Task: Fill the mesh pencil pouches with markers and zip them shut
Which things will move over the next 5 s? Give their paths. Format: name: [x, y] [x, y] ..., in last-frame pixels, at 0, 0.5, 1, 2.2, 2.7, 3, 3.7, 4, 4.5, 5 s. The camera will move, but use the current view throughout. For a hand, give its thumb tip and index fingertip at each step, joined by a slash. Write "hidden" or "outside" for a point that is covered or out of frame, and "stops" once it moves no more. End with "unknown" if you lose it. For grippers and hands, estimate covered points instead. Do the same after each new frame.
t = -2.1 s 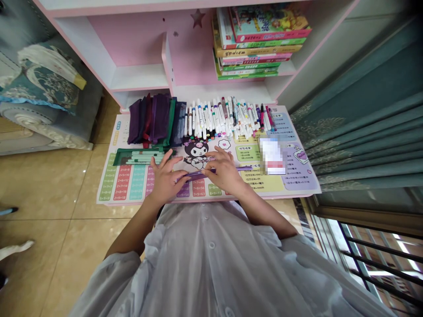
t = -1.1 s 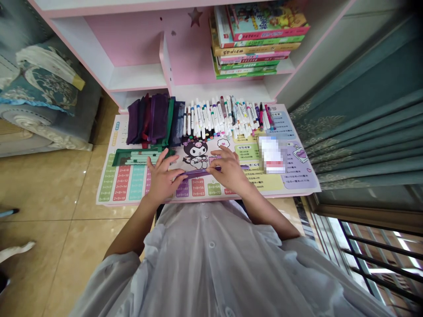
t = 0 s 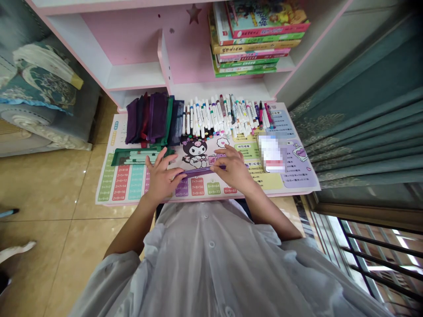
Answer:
purple mesh pencil pouch: [209, 170] [208, 169] [209, 169] [209, 168] [209, 167] [208, 167] [209, 167] [208, 167] [209, 167] [213, 157]
right hand: [211, 167]/[215, 172] [214, 166]/[218, 171] [218, 165]/[221, 170] [227, 162]/[231, 166] [231, 161]/[234, 165] [232, 161]/[235, 165] [239, 158]/[242, 163] [240, 158]/[243, 162] [242, 157]/[245, 160] [224, 157]/[227, 165]

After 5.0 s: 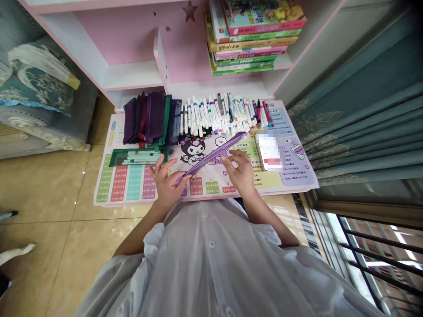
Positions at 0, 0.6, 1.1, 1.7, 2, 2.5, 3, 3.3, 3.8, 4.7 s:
purple mesh pencil pouch: [211, 157] [210, 164] [200, 171] [198, 168] [197, 167] stops
white marker with green band: hidden hidden hidden hidden hidden hidden hidden [208, 139] [196, 157] hidden
left hand: [188, 173]/[184, 176] [206, 189]/[198, 187] [191, 166]/[190, 172] [189, 162]/[187, 170] [189, 161]/[187, 169] [188, 162]/[186, 170] [188, 161]/[186, 170] [187, 161]/[185, 169] [189, 159]/[188, 165] [188, 158]/[187, 164]
right hand: [222, 156]/[225, 165] [213, 166]/[212, 170] [208, 172]/[209, 176] [208, 166]/[209, 169] [223, 128]/[224, 131] [225, 115]/[232, 114] [226, 123]/[227, 125] [213, 153]/[216, 158] [200, 170]/[201, 174] [216, 131]/[215, 134]

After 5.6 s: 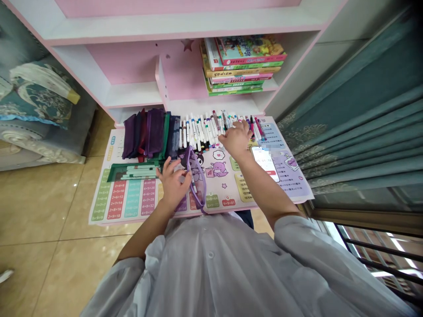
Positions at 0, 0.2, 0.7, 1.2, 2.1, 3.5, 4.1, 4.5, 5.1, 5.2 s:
white marker with green band: hidden [218, 139] [197, 173] [194, 177] hidden hidden hidden hidden hidden hidden
white marker with green band: hidden hidden hidden hidden [216, 123] [196, 180] [194, 180] hidden hidden hidden
right hand: [224, 137]/[223, 139] [222, 150]/[222, 155] [202, 187]/[205, 191] [198, 188]/[198, 187] [218, 128]/[221, 127] [204, 186]/[206, 191] [194, 187]/[195, 185] [222, 140]/[222, 141] [229, 132]/[233, 131] [229, 132]/[233, 131]

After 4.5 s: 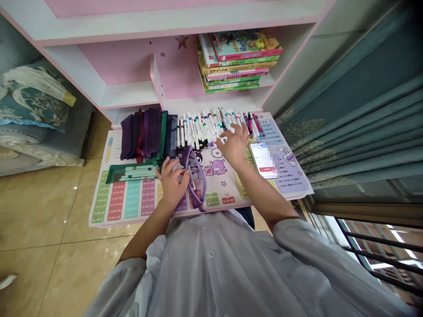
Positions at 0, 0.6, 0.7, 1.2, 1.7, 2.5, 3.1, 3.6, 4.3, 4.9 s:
white marker with green band: hidden [223, 123] [223, 123] [222, 128] [199, 169] [192, 173] hidden hidden hidden hidden
white marker with green band: hidden hidden hidden hidden hidden hidden hidden hidden [216, 126] [191, 169]
right hand: [220, 138]/[219, 138] [227, 129]/[231, 128] [227, 129]/[231, 129] [227, 142]/[226, 146] [210, 184]/[212, 189] [195, 184]/[194, 183] [220, 133]/[221, 132] [220, 126]/[226, 124] [221, 138]/[222, 139] [197, 179]/[199, 183]

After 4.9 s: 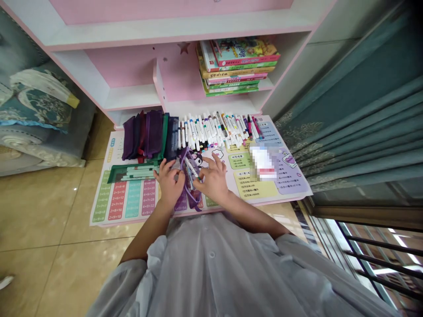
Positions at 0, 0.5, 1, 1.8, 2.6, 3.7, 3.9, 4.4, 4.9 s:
white marker with green band: hidden hidden hidden [209, 130] [204, 170] [199, 173] stops
right hand: [197, 179]/[199, 183] [192, 178]/[194, 178] [208, 163]/[207, 165] [208, 136]/[213, 133] [211, 184]/[213, 188] [216, 129]/[219, 127] stops

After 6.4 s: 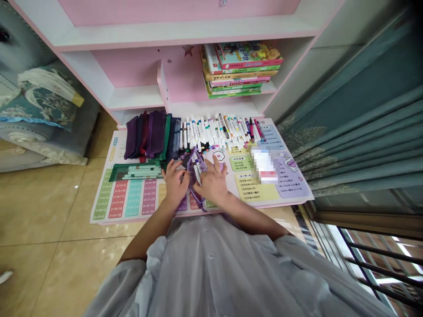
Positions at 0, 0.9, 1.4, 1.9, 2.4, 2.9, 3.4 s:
white marker with green band: hidden [214, 129] [213, 130] [210, 167] [201, 174] stops
right hand: [198, 182]/[199, 179] [214, 136]/[216, 136] [214, 136]/[217, 134] [216, 180]/[218, 183] [204, 185]/[206, 187] [202, 174]/[204, 175] [203, 137]/[206, 137]

